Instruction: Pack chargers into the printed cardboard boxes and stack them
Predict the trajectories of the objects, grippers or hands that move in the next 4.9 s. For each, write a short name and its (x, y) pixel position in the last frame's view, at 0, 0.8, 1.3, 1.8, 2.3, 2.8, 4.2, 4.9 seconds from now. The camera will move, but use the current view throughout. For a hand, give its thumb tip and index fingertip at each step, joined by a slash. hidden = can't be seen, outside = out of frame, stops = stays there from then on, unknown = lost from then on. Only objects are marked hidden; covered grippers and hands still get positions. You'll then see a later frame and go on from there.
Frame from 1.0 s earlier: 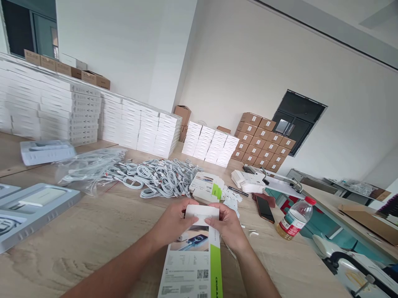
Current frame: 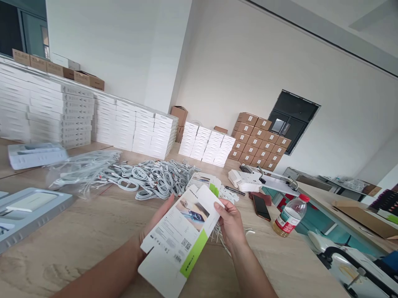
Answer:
white and green printed charger box: (182, 236) (185, 229) (190, 220) (193, 230) (184, 251) (179, 253) (182, 245) (179, 260)
left hand: (180, 192)/(204, 211) (186, 204)/(200, 216) (187, 197)/(186, 191) (189, 200)/(186, 188) (190, 208)/(192, 206) (191, 211)/(192, 210) (188, 205)/(188, 201) (191, 216)/(193, 211)
right hand: (215, 203)/(215, 200) (216, 203)/(210, 198) (202, 211)/(194, 208) (210, 208)/(212, 191) (214, 204)/(211, 198) (207, 211)/(208, 214) (209, 210)/(199, 208) (205, 217)/(202, 221)

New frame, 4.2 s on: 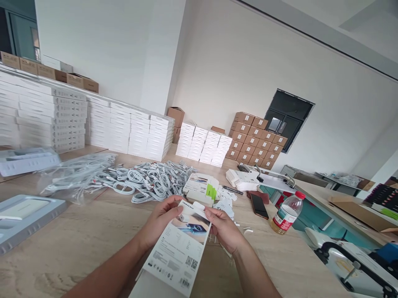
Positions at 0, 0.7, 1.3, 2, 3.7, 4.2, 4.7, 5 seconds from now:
white and green printed charger box: (179, 248) (176, 263) (189, 229) (188, 196) hidden hidden (186, 211) (197, 200)
plastic tray with charger and cable: (19, 219) (19, 219) (19, 219) (19, 219) (19, 219) outside (183, 187) (238, 191)
left hand: (185, 207)/(185, 203) (188, 218)/(190, 213) (179, 197)/(174, 200) (166, 195)/(169, 196) unknown
right hand: (205, 212)/(196, 209) (202, 219)/(199, 223) (215, 213)/(214, 205) (237, 196)/(233, 197) outside/(31, 248) (4, 288)/(47, 237) (190, 198)/(205, 175) (236, 198)/(250, 190)

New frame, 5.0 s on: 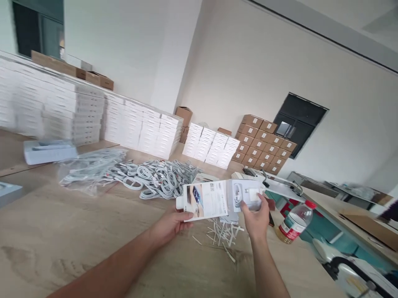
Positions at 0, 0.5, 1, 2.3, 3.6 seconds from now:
white and green printed charger box: (205, 200) (203, 197) (205, 217) (189, 252) (184, 247)
left hand: (197, 215)/(198, 206) (195, 211)/(195, 202) (191, 198)/(194, 193) (198, 220)/(201, 213) (191, 209)/(193, 201)
right hand: (244, 202)/(258, 195) (231, 201)/(234, 190) (226, 204)/(231, 190) (216, 211)/(215, 216) (210, 220)/(202, 208)

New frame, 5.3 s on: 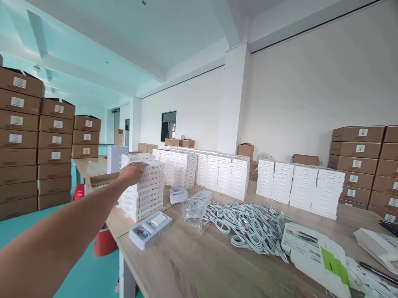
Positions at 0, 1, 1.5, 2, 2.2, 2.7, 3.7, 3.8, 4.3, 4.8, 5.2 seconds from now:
white and green printed charger box: (314, 251) (314, 251) (314, 251) (312, 245) (278, 260) outside outside outside outside outside outside

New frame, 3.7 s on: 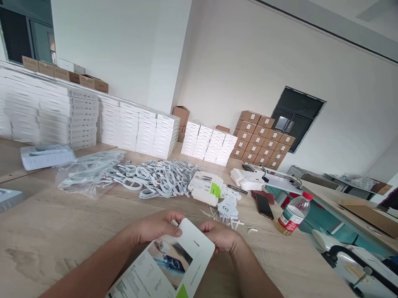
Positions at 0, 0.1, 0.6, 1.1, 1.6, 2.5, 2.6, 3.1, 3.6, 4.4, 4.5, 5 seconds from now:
white and green printed charger box: (165, 269) (165, 267) (169, 262) (170, 258) (170, 252) (162, 267) (158, 269) (161, 278) (162, 277) (169, 270) stops
white plastic hang tab: hidden hidden hidden hidden hidden (234, 199) (212, 202) (191, 228) (187, 225) (185, 221) stops
left hand: (183, 236)/(185, 230) (183, 236)/(186, 230) (184, 229)/(186, 223) (183, 230)/(186, 225) (181, 231)/(186, 225) (185, 232)/(186, 232) (188, 228)/(185, 233) (186, 227)/(185, 236) (187, 230)/(179, 236) (187, 223)/(179, 230) stops
right hand: (194, 242)/(192, 245) (194, 242)/(193, 245) (213, 213)/(215, 220) (238, 201)/(234, 200) (240, 208)/(233, 203) (238, 200)/(232, 195) (219, 203)/(215, 196) (193, 220)/(192, 215) (189, 219)/(189, 214) (193, 220)/(191, 219) (193, 221)/(191, 220) (193, 220)/(190, 216)

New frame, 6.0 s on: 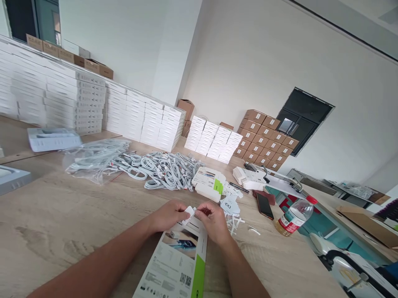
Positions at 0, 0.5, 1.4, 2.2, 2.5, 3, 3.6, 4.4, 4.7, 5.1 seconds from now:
white and green printed charger box: (176, 259) (178, 252) (180, 251) (182, 257) (180, 253) (186, 250) (185, 249) (183, 250) (176, 231) (174, 228)
white plastic hang tab: (189, 214) (186, 202) (203, 200) hidden hidden hidden hidden hidden hidden hidden
left hand: (193, 216)/(183, 222) (190, 202)/(186, 213) (189, 211)/(188, 196) (194, 209)/(190, 213) (193, 213)/(189, 210) (193, 212)/(193, 207) (193, 209)/(195, 206) (193, 209)/(189, 205) (180, 184)/(203, 207) (178, 185)/(200, 202)
right hand: (197, 210)/(197, 212) (214, 204)/(212, 208) (206, 203)/(202, 203) (202, 219)/(198, 223) (200, 215)/(197, 210) (201, 215)/(201, 199) (202, 211)/(201, 200) (202, 210)/(203, 203) (213, 198)/(213, 196) (206, 200)/(204, 198)

